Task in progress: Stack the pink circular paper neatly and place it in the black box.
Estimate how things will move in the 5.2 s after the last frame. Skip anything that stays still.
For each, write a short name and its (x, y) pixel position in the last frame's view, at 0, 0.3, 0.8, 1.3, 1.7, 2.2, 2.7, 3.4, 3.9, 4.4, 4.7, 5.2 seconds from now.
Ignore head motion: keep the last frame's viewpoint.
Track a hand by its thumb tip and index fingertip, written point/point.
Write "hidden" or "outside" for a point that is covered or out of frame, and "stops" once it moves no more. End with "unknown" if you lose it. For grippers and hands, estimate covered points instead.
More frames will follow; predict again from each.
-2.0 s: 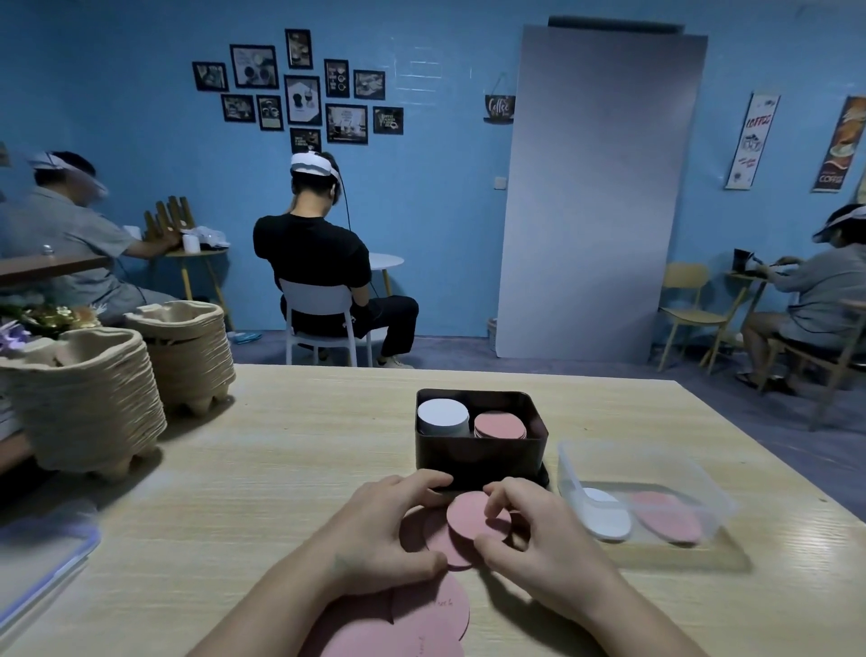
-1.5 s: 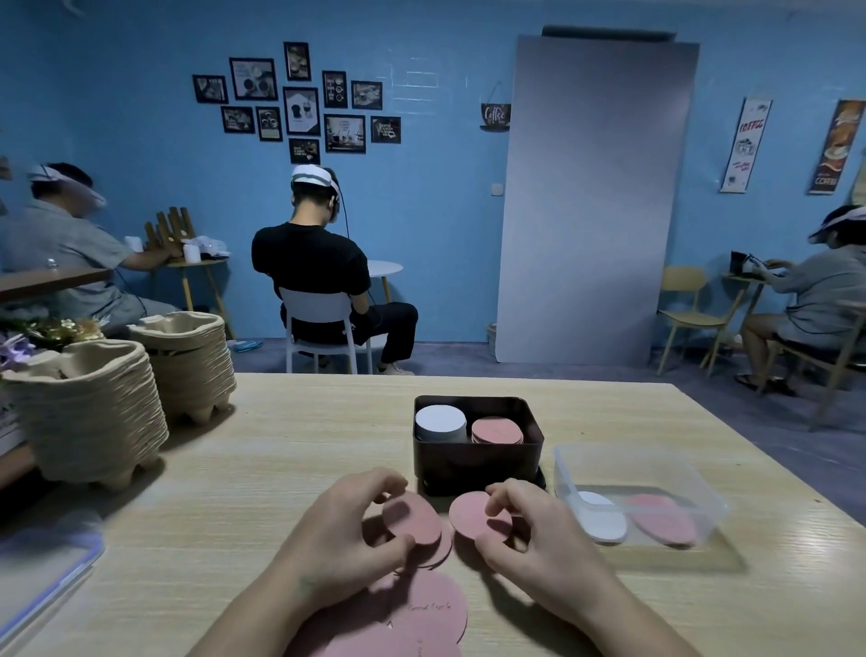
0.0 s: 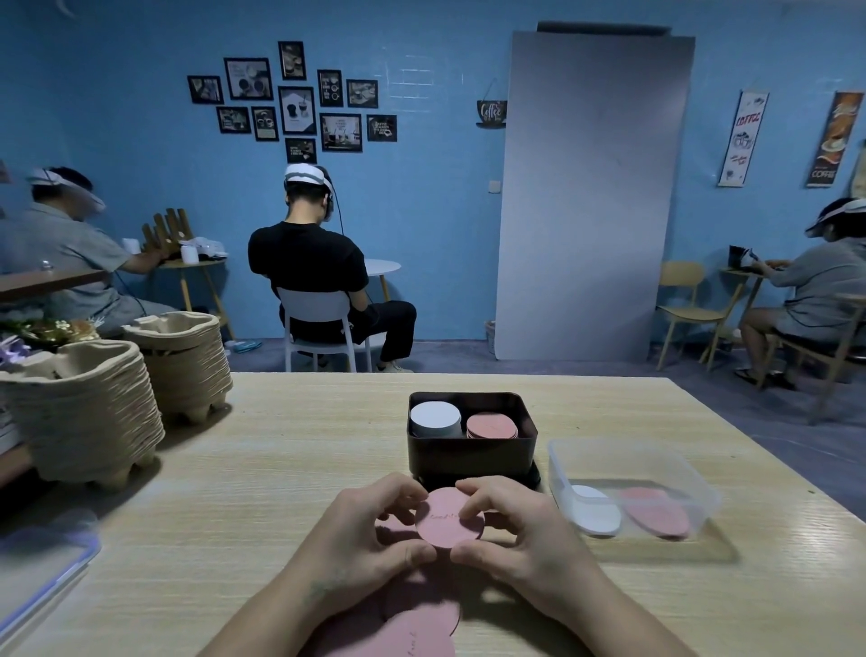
pink paper disc stack: (448, 517) (448, 520) (451, 530) (460, 525) (461, 520) (467, 522) (446, 506) (452, 515) (460, 519) (463, 519) (468, 517) (459, 514)
pink paper disc: hidden hidden hidden (403, 535) (406, 532) (418, 521) hidden hidden hidden hidden hidden hidden
pink paper disc: hidden hidden hidden hidden hidden hidden hidden hidden (403, 536) (403, 533) (410, 519) (432, 518)
left hand: (431, 549)/(425, 508) (431, 547)/(429, 511) (433, 556)/(432, 520) (410, 564)/(415, 497) (407, 556)/(413, 498) (417, 549)/(414, 505) (422, 534)/(421, 495) (429, 539)/(429, 510) (410, 553)/(406, 502) (409, 557)/(404, 506) (414, 542)/(408, 503) (440, 551)/(427, 525)

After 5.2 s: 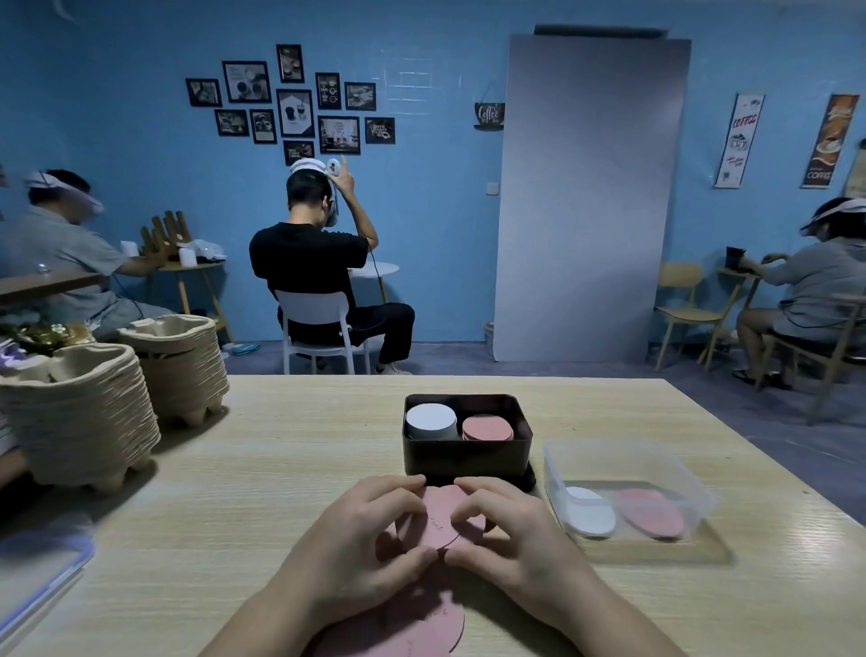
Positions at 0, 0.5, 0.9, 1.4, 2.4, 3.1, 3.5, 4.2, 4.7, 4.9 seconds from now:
pink paper disc stack: (453, 516) (449, 513) (448, 516) (445, 525) (497, 412) (483, 420) stops
left hand: (434, 553)/(422, 527) (427, 542)/(421, 525) (431, 546)/(421, 528) (433, 559)/(420, 535) (444, 454)/(440, 433) (442, 453)/(445, 442) (442, 454)/(447, 441) (372, 527)/(374, 519) (361, 536)/(369, 531) (357, 538)/(366, 534)
right hand: (446, 552)/(459, 530) (446, 555)/(466, 528) (445, 557)/(465, 528) (443, 562)/(463, 537) (498, 435)/(512, 423) (472, 423)/(500, 420) (471, 418)/(499, 419) (419, 538)/(423, 536) (404, 558)/(394, 528) (396, 568)/(394, 530)

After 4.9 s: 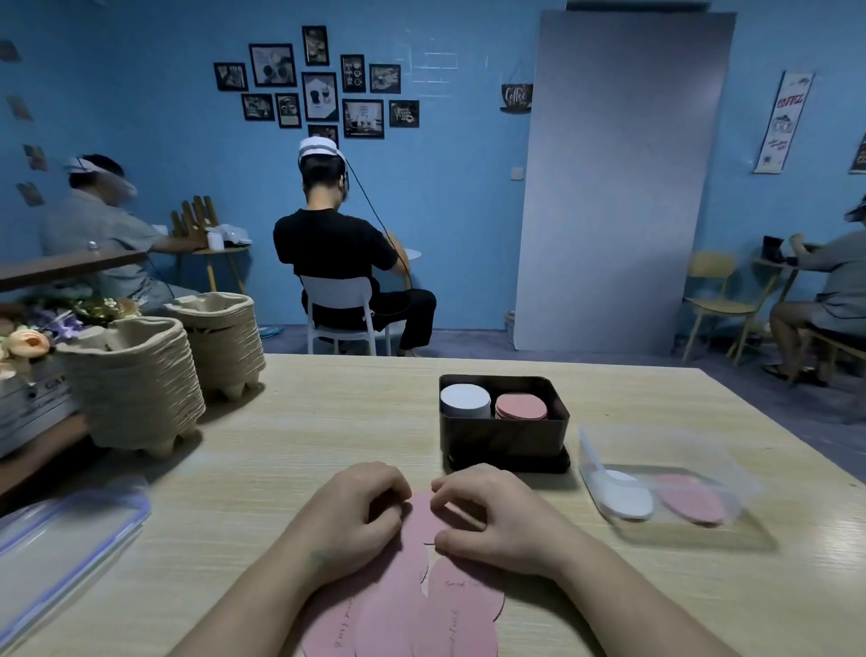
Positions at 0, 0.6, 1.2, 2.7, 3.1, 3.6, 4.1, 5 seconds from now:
pink paper disc stack: (424, 519) (442, 499) (444, 515) (461, 546) (463, 545) (455, 550) (450, 547) (517, 551)
pink paper disc: hidden hidden hidden (396, 565) (390, 542) hidden hidden hidden
pink paper disc: hidden hidden (463, 641) (463, 641) (463, 641) (463, 641) (463, 641) (466, 611)
left hand: (397, 508)/(405, 505) (422, 521)/(410, 500) (394, 525)/(392, 523) (400, 597)/(392, 537) (394, 576)/(381, 523) (458, 602)/(442, 514) (439, 586)/(440, 526) (456, 645)/(452, 562)
right hand: (435, 538)/(432, 503) (442, 523)/(460, 499) (440, 550)/(461, 516) (453, 586)/(471, 537) (456, 583)/(470, 535) (447, 600)/(450, 534) (447, 595)/(464, 554) (516, 594)/(529, 556)

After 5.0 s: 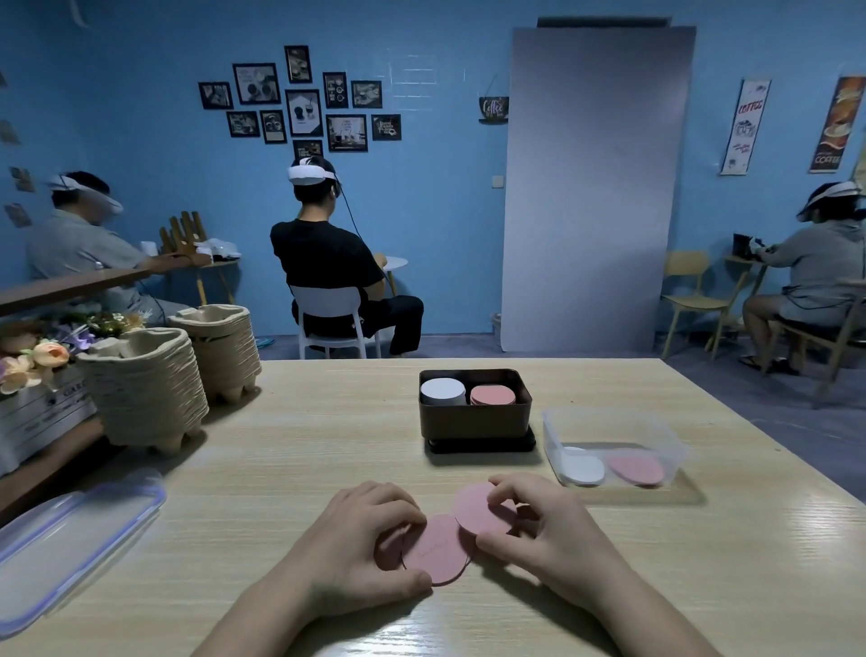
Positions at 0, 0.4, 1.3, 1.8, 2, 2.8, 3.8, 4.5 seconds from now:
pink paper disc: (436, 549) (441, 541) (464, 509) hidden hidden hidden hidden hidden
pink paper disc: hidden hidden hidden (439, 542) (439, 542) (443, 541) (470, 507) hidden
left hand: (432, 584)/(430, 523) (436, 575)/(430, 517) (464, 545)/(452, 495) (468, 540)/(467, 489) (469, 536)/(470, 492) (455, 583)/(452, 498) (483, 538)/(473, 484) (465, 524)/(471, 504)

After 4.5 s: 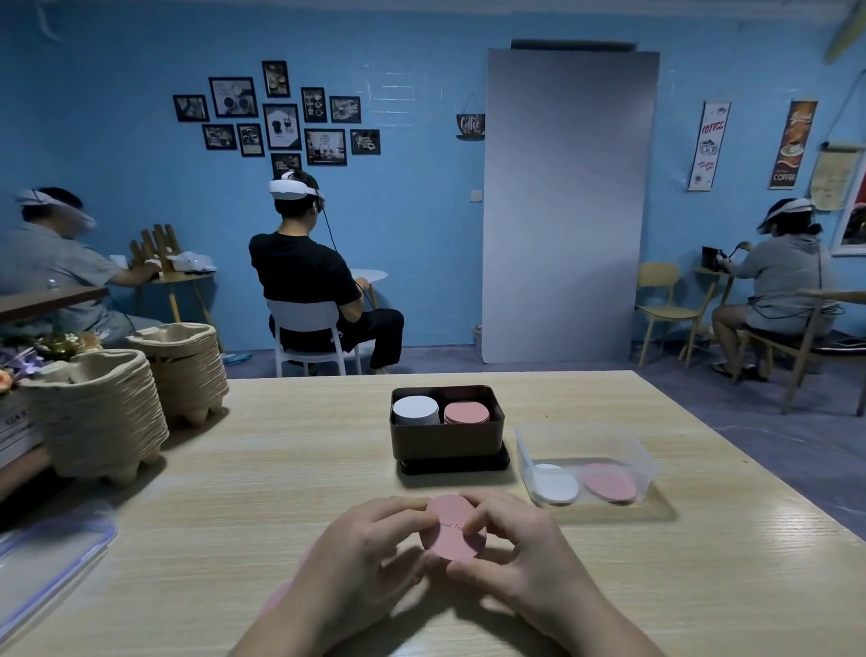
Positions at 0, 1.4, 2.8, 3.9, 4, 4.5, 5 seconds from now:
pink paper disc stack: (452, 527) (473, 392) (463, 409) stops
pink paper disc stack: hidden hidden (334, 563) (392, 539) (393, 537) (408, 521) (399, 516)
pink paper disc: hidden hidden (299, 613) (333, 560) (334, 554) (373, 525) hidden
left hand: (433, 553)/(440, 531) (415, 428)/(412, 415) (309, 553)/(316, 530) (336, 587)/(339, 523) (342, 576)/(341, 516) (381, 548)/(369, 489) (403, 558)/(393, 480)
right hand: (446, 567)/(471, 543) (465, 404)/(485, 398) (363, 569)/(367, 548) (385, 578)/(390, 511) (387, 575)/(393, 510) (392, 565)/(400, 512) (405, 561)/(408, 496)

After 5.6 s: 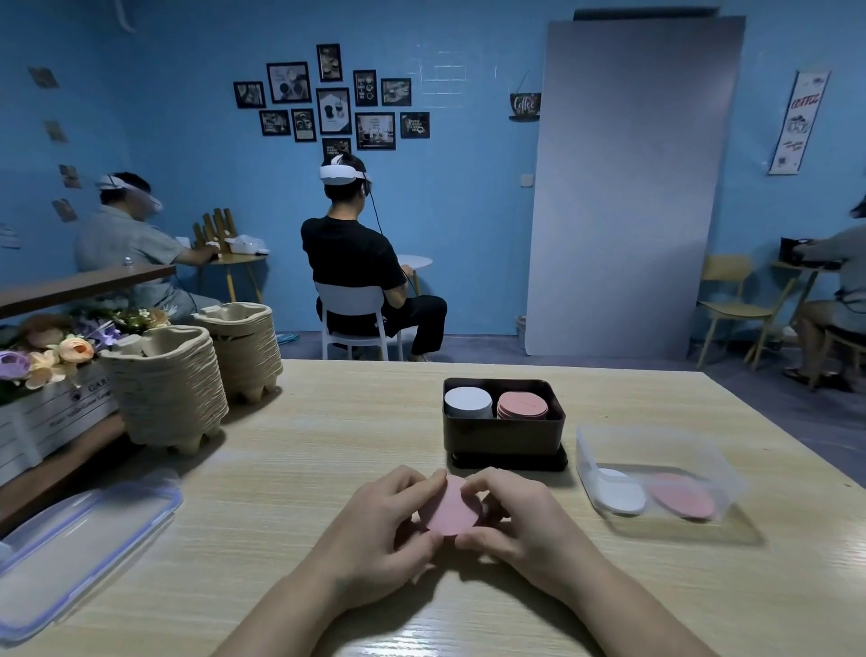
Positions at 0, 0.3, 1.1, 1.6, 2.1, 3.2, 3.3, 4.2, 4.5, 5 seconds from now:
pink paper disc stack: (451, 505) (450, 506) (454, 504) (455, 508) (458, 511) (463, 501) (460, 500) (449, 510) (451, 513) (480, 465)
pink paper disc: hidden hidden hidden hidden (385, 538) (441, 505) (443, 503) hidden hidden hidden
left hand: (443, 533)/(453, 471) (447, 537)/(440, 516) (445, 539)/(440, 512) (443, 539)/(435, 500) (393, 567)/(400, 498) (440, 542)/(428, 502) (437, 535)/(424, 506) (436, 541)/(430, 521) (441, 545)/(430, 526) (455, 471)/(454, 451)
right hand: (454, 541)/(467, 503) (460, 546)/(469, 521) (452, 548)/(459, 512) (453, 545)/(465, 521) (456, 549)/(470, 520) (455, 534)/(468, 516) (454, 534)/(468, 516) (449, 548)/(461, 523) (449, 548)/(463, 523) (476, 495)/(492, 473)

